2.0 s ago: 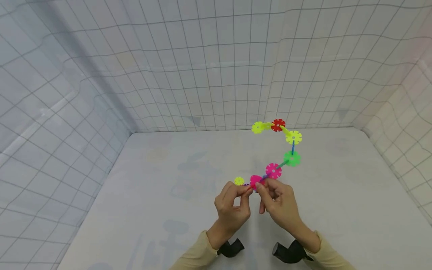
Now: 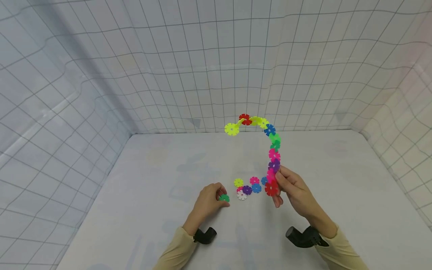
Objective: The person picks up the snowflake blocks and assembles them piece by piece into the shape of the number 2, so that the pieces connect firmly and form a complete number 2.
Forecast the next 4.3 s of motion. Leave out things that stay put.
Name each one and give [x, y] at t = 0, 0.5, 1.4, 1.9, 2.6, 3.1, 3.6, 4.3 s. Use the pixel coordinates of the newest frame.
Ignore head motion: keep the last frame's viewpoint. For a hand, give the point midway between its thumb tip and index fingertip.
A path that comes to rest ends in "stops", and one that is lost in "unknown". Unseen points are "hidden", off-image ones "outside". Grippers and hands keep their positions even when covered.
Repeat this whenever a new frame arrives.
multicolored snowflake block chain: [275, 155] [274, 157] [275, 159] [272, 159] [273, 162] stops
red snowflake block: [271, 188] [263, 187] [257, 186] [258, 186] [254, 188] stops
dark green snowflake block: [224, 198] [234, 198] [251, 195] [253, 197] [249, 196] [248, 195] stops
left hand: [221, 199] [227, 197] [242, 195] [242, 195] [241, 193] [239, 192] stops
right hand: [266, 181] [263, 184] [259, 183] [259, 184] [256, 187] stops

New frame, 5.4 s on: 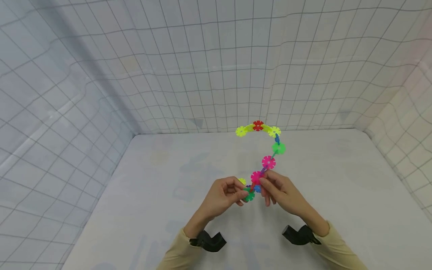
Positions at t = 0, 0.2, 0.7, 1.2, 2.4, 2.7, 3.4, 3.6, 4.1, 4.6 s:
multicolored snowflake block chain: [269, 163] [267, 160] [252, 148] [253, 147] [258, 151] [259, 152] [263, 155] [263, 155] [262, 154] [259, 152]
red snowflake block: [252, 187] [249, 183] [237, 171] [238, 171] [241, 176] stops
dark green snowflake block: [248, 194] [244, 190] [234, 181] [235, 179] [238, 184] stops
blue snowflake block: hidden hidden [268, 181] [268, 182] [250, 183] [250, 184] [248, 186] [248, 186] [249, 186] [252, 182]
left hand: [240, 193] [235, 189] [225, 179] [225, 178] [229, 183] stops
right hand: [254, 187] [256, 181] [265, 180] [264, 182] [249, 184] [250, 186] [249, 191] [249, 192] [251, 190] [247, 181]

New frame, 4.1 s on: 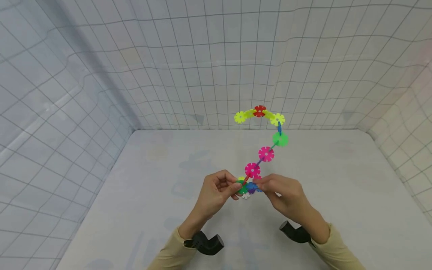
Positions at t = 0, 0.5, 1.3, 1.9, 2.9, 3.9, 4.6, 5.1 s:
multicolored snowflake block chain: [266, 154] [262, 151] [266, 156] [267, 158] [256, 150] [256, 149] [259, 152] [262, 155]
red snowflake block: [246, 179] [243, 177] [246, 181] [245, 180] [236, 173] [235, 173] [237, 177] [239, 178]
dark green snowflake block: [242, 187] [240, 185] [241, 189] [240, 188] [232, 181] [231, 181] [232, 184] [234, 185]
blue snowflake block: [252, 186] [255, 182] [250, 187] [248, 187] [242, 179] [241, 178] [242, 182] [244, 184]
blue snowflake block: [260, 188] [260, 188] hidden hidden [259, 186] [266, 173] [259, 180] [257, 182]
left hand: [233, 185] [231, 183] [234, 187] [232, 186] [223, 179] [222, 179] [224, 182] [226, 184]
right hand: [253, 190] [250, 182] [251, 193] [248, 191] [252, 188] [261, 173] [257, 179] [256, 182]

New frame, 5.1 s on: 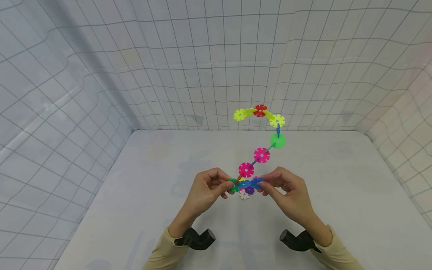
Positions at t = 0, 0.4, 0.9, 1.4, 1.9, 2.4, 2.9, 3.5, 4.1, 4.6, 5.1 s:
multicolored snowflake block chain: [262, 155] [263, 158] [263, 158] [264, 160] [265, 161] [267, 159] [270, 158] [264, 162] [259, 160] [254, 155] [252, 153]
red snowflake block: [239, 178] [240, 179] [240, 179] [240, 180] [241, 179] [243, 178] [245, 174] [238, 178] [232, 170] [228, 168] [225, 166]
dark green snowflake block: [234, 185] [234, 187] [234, 186] [234, 187] [234, 187] [236, 185] [238, 180] [230, 185] [224, 176] [219, 173] [217, 172]
blue snowflake block: [244, 184] [244, 186] [243, 186] [243, 187] [243, 187] [245, 185] [248, 181] [240, 185] [235, 177] [230, 175] [228, 173]
blue snowflake block: [257, 183] [255, 185] [254, 186] [254, 187] [253, 187] [256, 185] [257, 181] [250, 185] [245, 180] [240, 176] [239, 174]
left hand: [226, 184] [227, 185] [227, 184] [227, 185] [227, 185] [229, 182] [223, 174] [244, 189] [236, 183] [231, 179] [230, 179]

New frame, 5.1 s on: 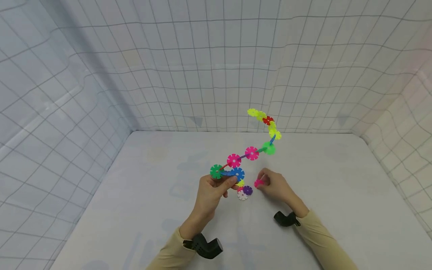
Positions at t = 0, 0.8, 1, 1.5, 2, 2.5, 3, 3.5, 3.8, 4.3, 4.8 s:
multicolored snowflake block chain: [252, 153] [252, 155] [253, 155] [255, 156] [257, 157] [260, 159] [260, 161] [260, 162] [260, 162] [256, 159] [251, 155]
red snowflake block: [225, 166] [225, 166] [226, 167] [228, 168] [228, 170] [229, 171] [230, 172] [230, 173] [230, 173] [229, 170] [224, 167]
blue snowflake block: [238, 174] [239, 175] [239, 175] [241, 178] [241, 179] [243, 181] [243, 182] [243, 183] [244, 183] [241, 179] [236, 175]
pink snowflake block: [259, 183] [257, 177] [256, 177] [253, 180] [254, 181] [253, 182] [254, 184] [253, 185] [252, 185] [250, 181] [247, 177]
left hand: [230, 179] [230, 179] [230, 179] [233, 181] [233, 182] [234, 182] [235, 184] [236, 186] [236, 186] [233, 183] [228, 180]
right hand: [251, 183] [253, 178] [251, 179] [251, 184] [252, 186] [252, 189] [251, 190] [250, 192] [248, 191] [248, 185] [242, 188]

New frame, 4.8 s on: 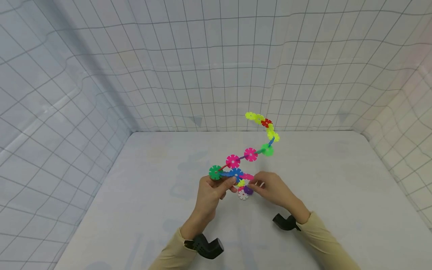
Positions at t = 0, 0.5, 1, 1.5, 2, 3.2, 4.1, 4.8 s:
purple snowflake block: [248, 191] [249, 190] [255, 182] [262, 178] [262, 181] [262, 185] [261, 184] [260, 182]
right hand: [243, 188] [241, 192] [245, 182] [254, 176] [256, 179] [257, 185] [255, 184] [254, 180]

